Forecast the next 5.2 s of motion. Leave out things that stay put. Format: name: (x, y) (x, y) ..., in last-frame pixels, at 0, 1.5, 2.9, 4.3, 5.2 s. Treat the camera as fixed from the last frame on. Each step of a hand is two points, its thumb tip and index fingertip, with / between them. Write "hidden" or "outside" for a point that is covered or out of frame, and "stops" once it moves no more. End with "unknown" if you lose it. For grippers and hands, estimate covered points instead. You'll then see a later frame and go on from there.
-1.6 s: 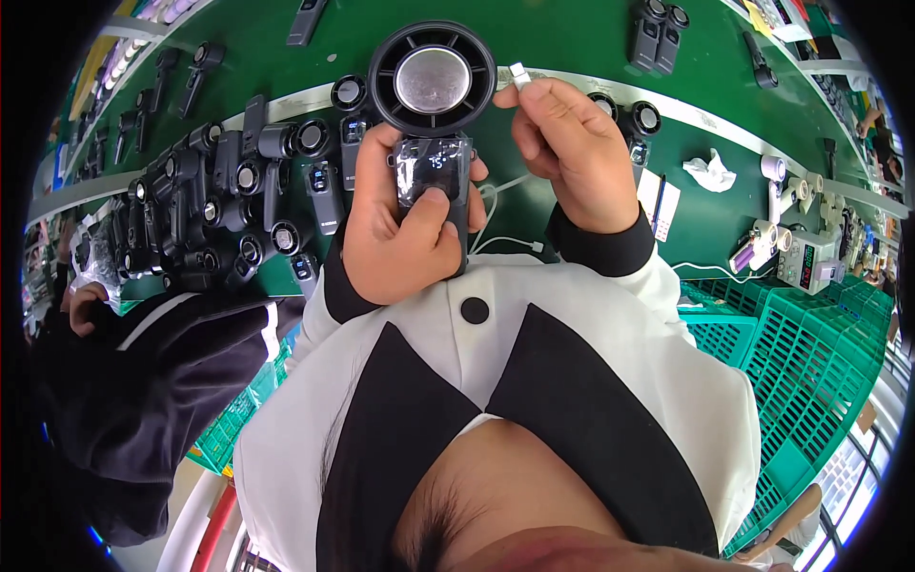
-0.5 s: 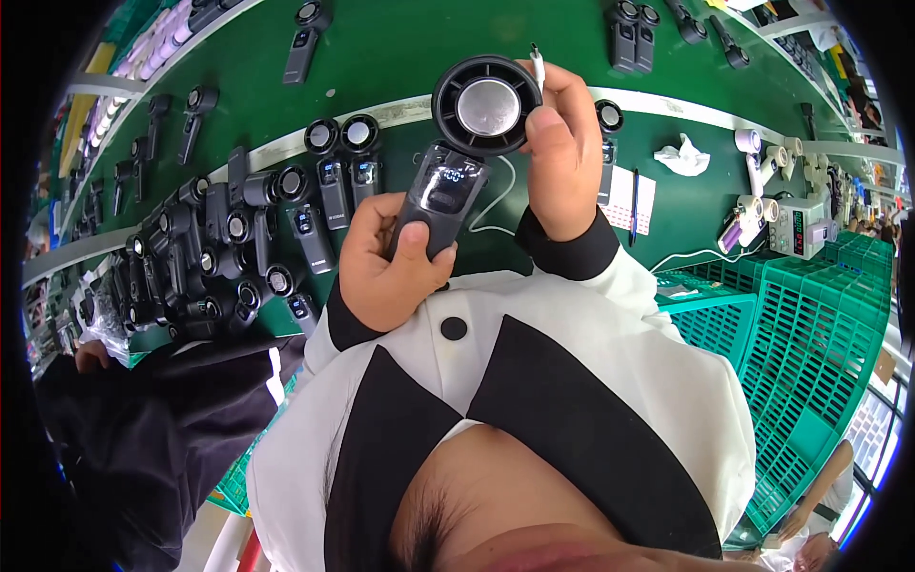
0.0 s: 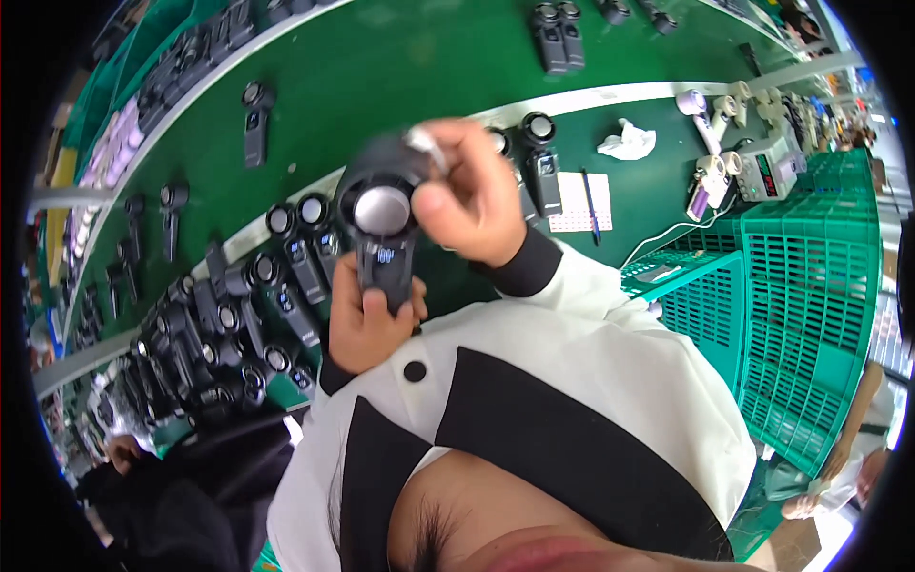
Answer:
black handheld fan: (385, 229) (374, 256) (361, 263) (392, 54) (392, 54)
black handheld fan: (510, 172) (510, 172) (510, 172) (497, 174) (430, 213)
white charging cable: (425, 146) (364, 296) (450, 288) (462, 277) (470, 264)
left hand: (386, 291)/(376, 257) (317, 288)/(356, 240) (379, 297)/(357, 238) (430, 119)/(427, 117) (439, 286)/(409, 242)
right hand: (416, 178)/(405, 136) (416, 289)/(429, 300) (423, 271)/(424, 280) (497, 208)/(516, 195) (457, 149)/(425, 143)

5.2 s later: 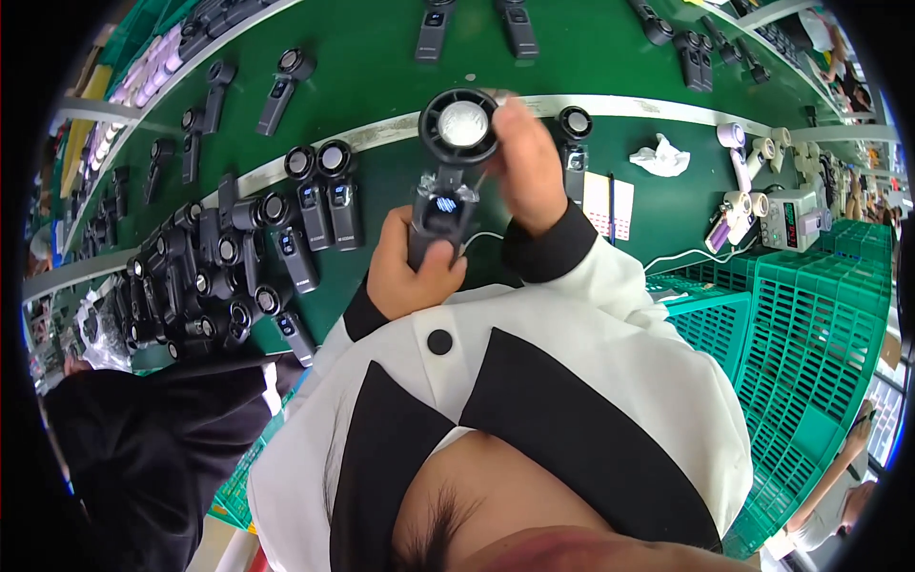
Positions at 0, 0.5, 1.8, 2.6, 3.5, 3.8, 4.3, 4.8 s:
black handheld fan: (450, 174) (152, 493) (354, 203) (365, 202) (159, 346) (208, 483) (454, 137) (530, 66)
white charging cable: (480, 236) (428, 213) (447, 249) (454, 249) (438, 251) (437, 264) (440, 257) (471, 235)
left hand: (444, 252)/(424, 203) (182, 484)/(148, 379) (388, 252)/(375, 171) (407, 247)/(382, 167) (240, 462)/(205, 346) (167, 521)/(96, 443) (488, 140)/(490, 134) (520, 99)/(516, 93)
right hand: (491, 118)/(460, 107) (434, 169)/(421, 164) (433, 218)/(448, 235) (437, 218)/(439, 233) (452, 192)/(445, 203) (449, 208)/(446, 216) (469, 257)/(468, 256) (490, 261)/(487, 263)

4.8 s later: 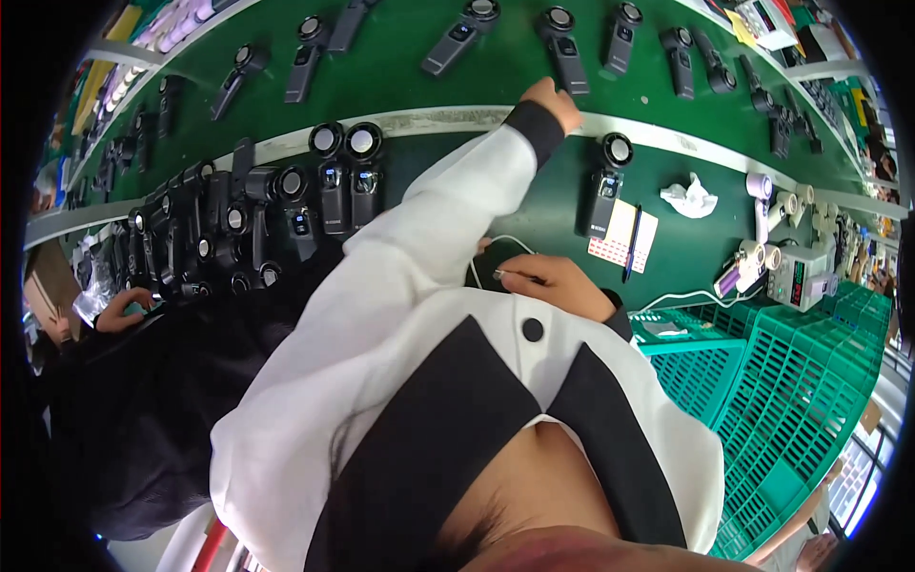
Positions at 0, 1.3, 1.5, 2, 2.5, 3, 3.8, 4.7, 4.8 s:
black handheld fan: hidden (463, 200) (462, 203) (456, 206) (443, 225) (413, 238) (400, 235) (254, 540) (142, 530)
white charging cable: (493, 246) (474, 282) (475, 283) (491, 267) (488, 272) (481, 326) (485, 253) (495, 261) (493, 258)
left hand: (564, 111)/(561, 104) (459, 236)/(449, 213) (459, 243)/(451, 217) (445, 252)/(452, 199) (445, 266)/(448, 211) (429, 286)/(412, 204) (424, 292)/(408, 210) outside outside
right hand: (512, 282)/(507, 281) (488, 290)/(490, 291) (487, 290)/(489, 293) (484, 283)/(487, 285) (483, 281)/(487, 284) (482, 286)/(484, 285) (485, 292)/(484, 290) (471, 306)/(459, 297) (466, 307)/(454, 297)

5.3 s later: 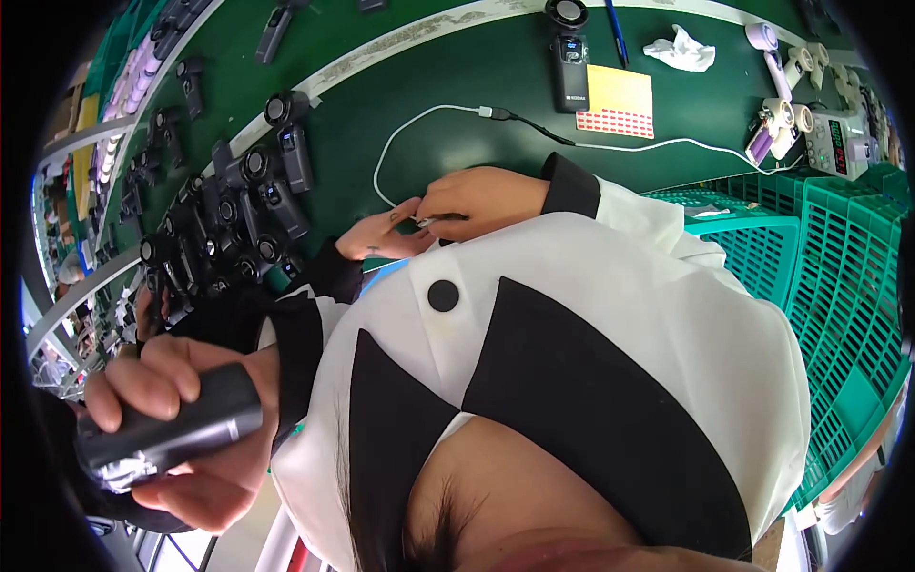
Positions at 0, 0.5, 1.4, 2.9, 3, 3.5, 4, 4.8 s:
black handheld fan: (136, 443) (283, 178) (266, 197) (395, 114) (390, 116) (144, 475) (509, 98) hidden
white charging cable: (400, 132) (347, 194) stops
left hand: (178, 510)/(107, 439) (335, 254)/(297, 159) (324, 258)/(273, 160) (414, 188)/(384, 88) (413, 187)/(380, 83) (233, 564)/(175, 548) (516, 177)/(514, 139) (422, 125)/(446, 103)
right hand: (441, 226)/(431, 224) (441, 214)/(422, 209) (445, 220)/(442, 220) (463, 208)/(467, 209) (462, 208)/(465, 209) (464, 202)/(463, 200) (557, 27)/(447, 47) unknown

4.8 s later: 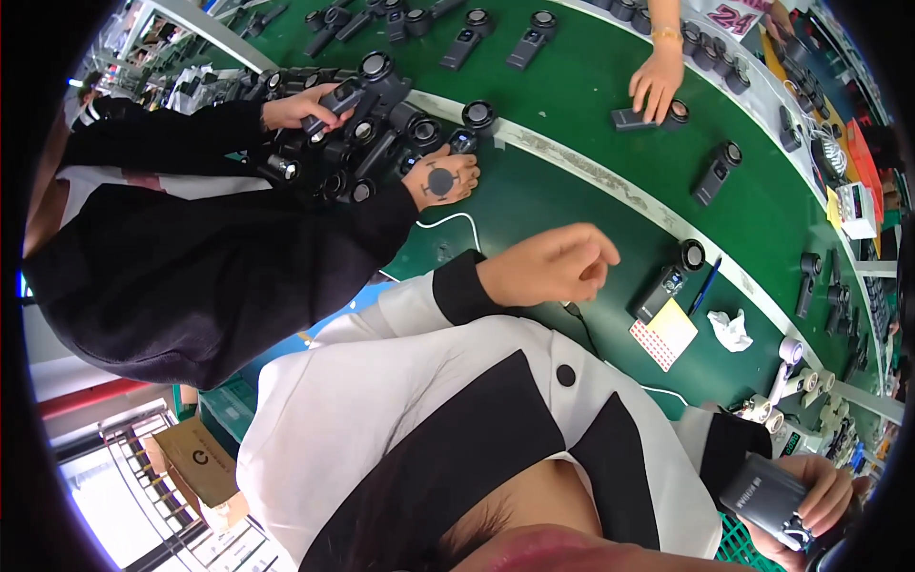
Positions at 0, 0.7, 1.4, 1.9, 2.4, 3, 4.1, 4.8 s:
black handheld fan: (793, 515) (631, 275) (846, 468) hidden hidden hidden (825, 522) (675, 245)
left hand: (593, 265)/(612, 264) (606, 315)/(622, 274) (520, 264)/(523, 256) (517, 271)/(526, 265) (517, 267)/(526, 262) (517, 268)/(526, 264) (519, 273)/(530, 269) (614, 227)/(660, 255)
right hand: (824, 523)/(822, 523) (715, 259)/(631, 207) unknown

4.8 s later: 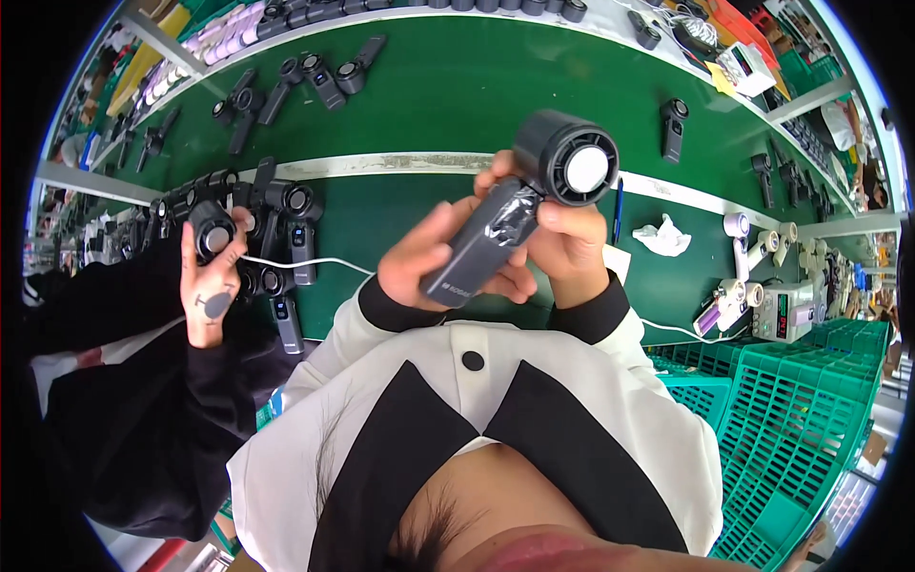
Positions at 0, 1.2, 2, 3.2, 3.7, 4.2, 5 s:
black handheld fan: (523, 203) (129, 225) (549, 228) (838, 415) (762, 267) (837, 402) (873, 380)
left hand: (450, 221)/(520, 218) (137, 296)/(154, 236) (525, 240)/(571, 251) (444, 278)/(444, 270) (444, 279)/(445, 274) (437, 284)/(439, 281) (416, 275)/(417, 273)
right hand: (553, 192)/(516, 141) (532, 252)/(519, 259) (617, 213)/(557, 180) (841, 452)/(855, 410) (800, 246)/(774, 210) (870, 399)/(880, 362) unknown

